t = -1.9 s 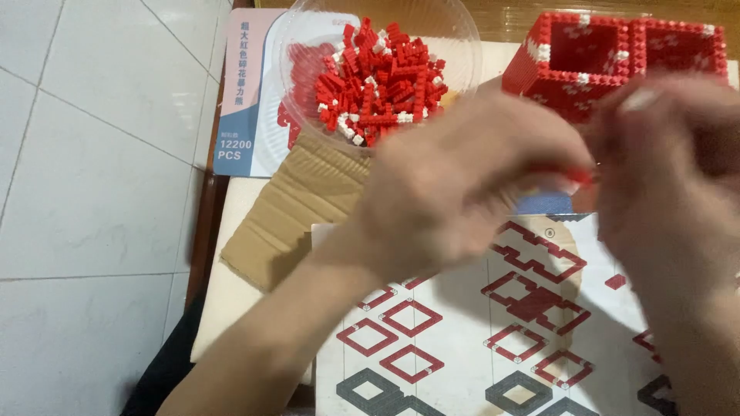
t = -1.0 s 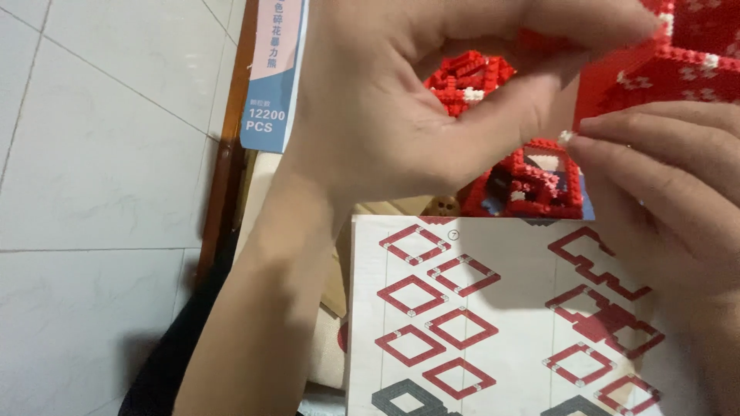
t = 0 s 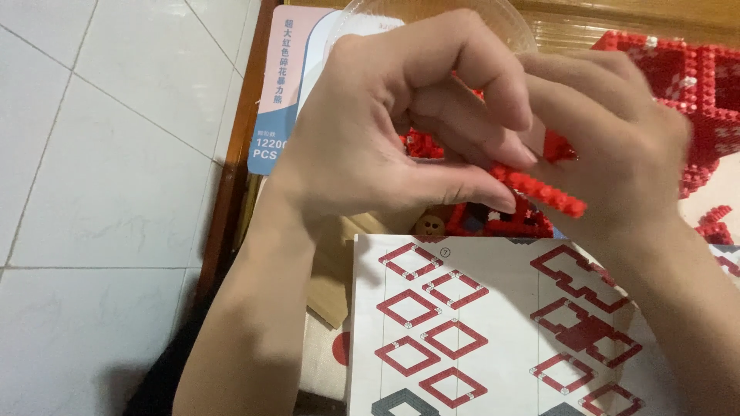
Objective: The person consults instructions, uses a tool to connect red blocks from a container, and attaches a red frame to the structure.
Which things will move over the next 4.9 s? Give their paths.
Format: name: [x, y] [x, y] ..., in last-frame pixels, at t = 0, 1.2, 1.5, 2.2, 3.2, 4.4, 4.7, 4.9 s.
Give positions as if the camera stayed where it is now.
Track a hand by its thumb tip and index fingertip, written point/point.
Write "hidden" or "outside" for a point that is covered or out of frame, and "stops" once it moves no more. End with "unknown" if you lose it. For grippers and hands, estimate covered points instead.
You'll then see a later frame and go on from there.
paper instruction sheet: [520, 335] [551, 365] [523, 350] [531, 362] [536, 370] outside outside outside
straight red block strip: [540, 191] [574, 414] [539, 395] [558, 395] [559, 396] hidden hidden hidden
square red block frame with white corner: hidden [691, 285] [691, 285] [691, 285] [682, 290] [362, 91] stops
left hand: [531, 206]/[507, 127] [460, 276]/[543, 237] [449, 262]/[501, 245] [457, 198]/[492, 72] [657, 260]/[639, 270] [397, 264]/[419, 279] [377, 277]/[410, 286] [470, 348]/[491, 343]
right hand: [474, 125]/[502, 111] outside/[553, 402] outside/[539, 382] outside/[554, 391] outside/[567, 397] [629, 403]/outside outside outside

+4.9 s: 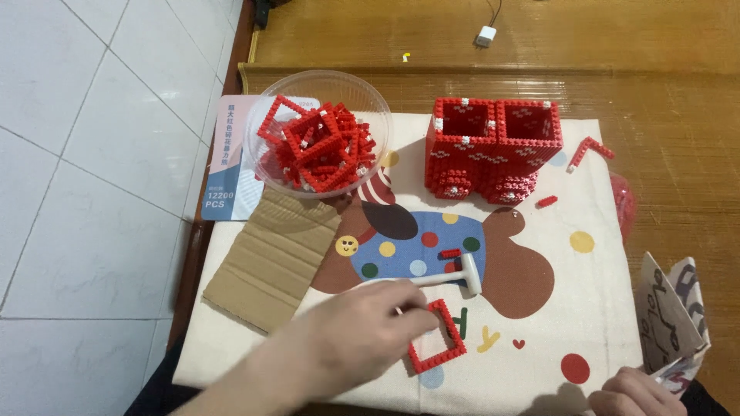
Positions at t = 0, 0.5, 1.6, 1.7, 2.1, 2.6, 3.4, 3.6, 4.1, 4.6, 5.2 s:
paper instruction sheet: [671, 347] [659, 364] [481, 382] [467, 372] [456, 368] [446, 347] [446, 368] [456, 373] [460, 378] [442, 363] [439, 351]
brown cardboard piece: [272, 261] [272, 261] [222, 307] [226, 320] [163, 305] [213, 314] [261, 273] [261, 273] [261, 273] hidden hidden
small white hammer: [437, 278] [437, 278] [437, 278] [437, 278] [437, 278] [437, 278] [437, 278] [430, 280] [479, 277] [367, 135] [637, 274]
straight red block strip: hidden [571, 402] [499, 318] [488, 300] [459, 275] [481, 221] hidden hidden hidden [420, 365] [484, 251]
square all-red block frame: [432, 336] [443, 342] [335, 151] stops
left hand: [406, 323]/[423, 317] [401, 329]/[421, 322] [214, 353]/[194, 287] [193, 341]/[157, 278] [158, 352]/[125, 324] [205, 349]/[164, 306] [308, 303]/[353, 275] [385, 279]/[386, 272] [440, 267]/[442, 264] [349, 161]/[359, 152] [575, 252]/[558, 256]
right hand: [600, 389]/[592, 410] [574, 387]/[572, 397] [512, 340]/[512, 318] [499, 318]/[499, 299] [463, 287]/[475, 281] [483, 237]/[487, 221] outside/[442, 383] [435, 415]/[435, 391] [436, 414]/[445, 406] [442, 370]/[421, 321] [596, 168]/[603, 157]

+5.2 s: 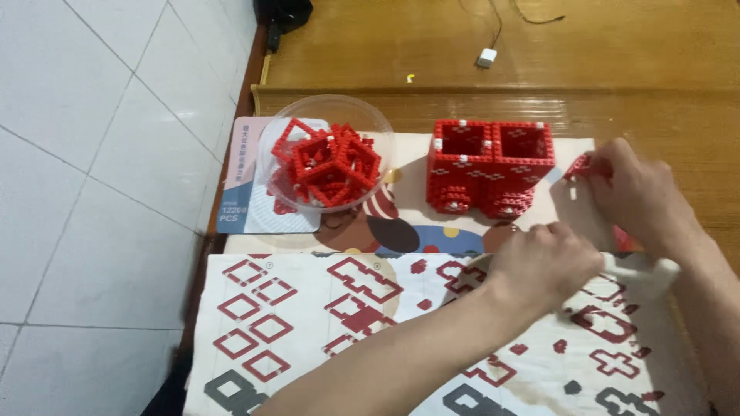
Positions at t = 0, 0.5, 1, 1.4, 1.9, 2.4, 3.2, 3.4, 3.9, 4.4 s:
paper instruction sheet: [428, 337] [428, 337] [431, 307] [437, 301] stops
small white hammer: [630, 274] [196, 71] [195, 206] [302, 159] [392, 217] [400, 258] [391, 263] stops
straight red block strip: [489, 250] [547, 146] [387, 218] [388, 280] [489, 253] [538, 248] [434, 307] [433, 305] [436, 300] [414, 304]
L-shaped red block piece: [580, 165] [529, 156] hidden hidden hidden hidden hidden hidden hidden hidden
left hand: [573, 254]/[557, 258] [270, 117]/[267, 106] [236, 228]/[226, 238] [322, 187]/[306, 192] [359, 227]/[377, 216] [387, 253]/[395, 252] [375, 291]/[404, 284] [386, 292]/[410, 280] [407, 299]/[413, 277] [303, 141]/[301, 129]
right hand: [592, 179]/[598, 169] [553, 143]/[564, 134] [381, 224]/[394, 212] [386, 286]/[389, 267] [479, 249]/[477, 239] [554, 244]/[534, 231] [465, 333]/[460, 307] [462, 335]/[458, 296] [468, 331]/[468, 281] [429, 305]/[419, 291]

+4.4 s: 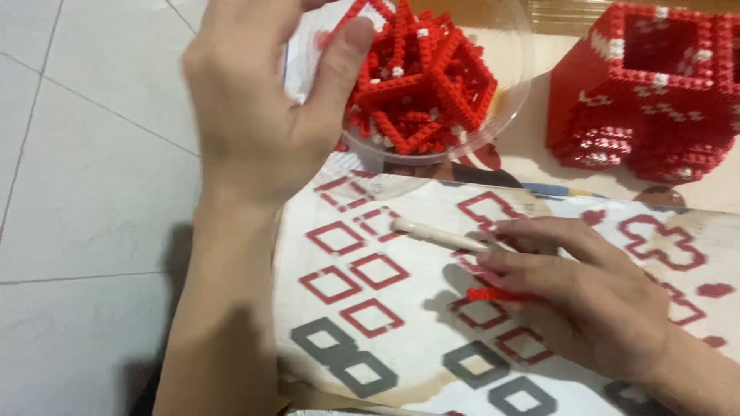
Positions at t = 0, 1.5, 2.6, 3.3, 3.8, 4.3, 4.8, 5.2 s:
clear plastic bowl of red blocks: [414, 67] [414, 67] [414, 67] [414, 67] [414, 67] [415, 99] [418, 107] [421, 109]
straight red block strip: [497, 295] [577, 348] [534, 345] [563, 214] [467, 219] [463, 215] [470, 208] [473, 207]
left hand: [359, 24]/[351, 3] [532, 335]/[515, 277] [569, 207]/[531, 234] [362, 80]/[341, 51] [369, 95]/[380, 87] [378, 121]/[380, 130] [377, 119]/[376, 124] [389, 135]/[380, 130]
right hand: [522, 301]/[505, 277] [592, 375]/[602, 351] [537, 333]/[558, 324] [549, 222]/[578, 215] [462, 231]/[476, 208] [455, 214]/[469, 202] stops

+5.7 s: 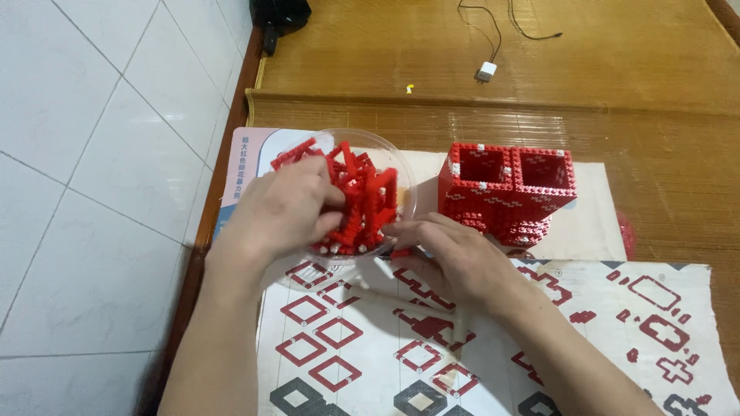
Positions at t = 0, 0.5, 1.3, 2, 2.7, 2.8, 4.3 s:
straight red block strip: [401, 253] [426, 231] hidden hidden hidden hidden hidden
left hand: [335, 217]/[338, 214] [350, 207]/[354, 204] [311, 189]/[320, 180] [366, 238]/[382, 209] [375, 225]/[380, 225] [366, 218]/[373, 225] [388, 218]/[392, 219]
right hand: [394, 260]/[396, 250] [414, 239]/[427, 229] [418, 256]/[391, 228] [408, 276]/[378, 244] [407, 288]/[380, 260] [408, 283]/[381, 254] [427, 233]/[416, 211]

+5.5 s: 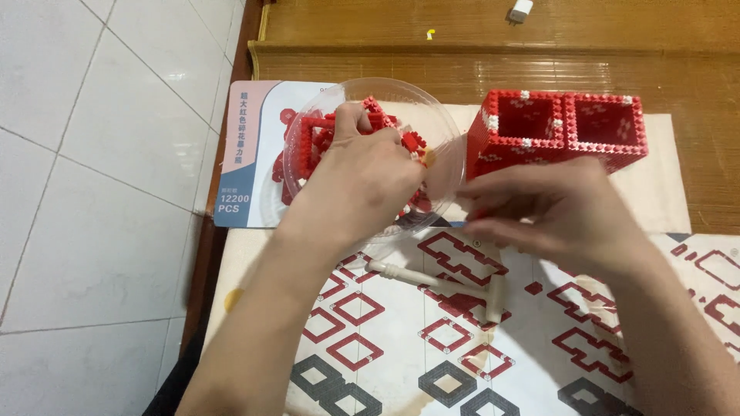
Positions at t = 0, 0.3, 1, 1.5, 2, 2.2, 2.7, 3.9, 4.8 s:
clear plastic bowl of red blocks: [375, 158] [375, 158] [375, 158] [375, 158] [375, 158] [368, 170] [367, 163] [366, 172] [368, 171]
straight red block strip: hidden [455, 220] [435, 291] [427, 291] [441, 281] [440, 265] [438, 227] hidden [464, 229]
left hand: [379, 187]/[381, 198] [397, 178]/[399, 196] [409, 184]/[410, 176] [393, 187]/[401, 179] [390, 193]/[391, 173] [409, 181]/[404, 173] [406, 162]/[403, 167] [386, 205]/[382, 203] [371, 170]/[379, 189]
right hand: [474, 233]/[464, 192] [448, 239]/[433, 193] [436, 315]/[427, 296] [421, 313]/[415, 295] [438, 292]/[427, 275] [430, 239]/[427, 219] [433, 241]/[438, 228] [450, 241]/[466, 242] [461, 244]/[476, 242]

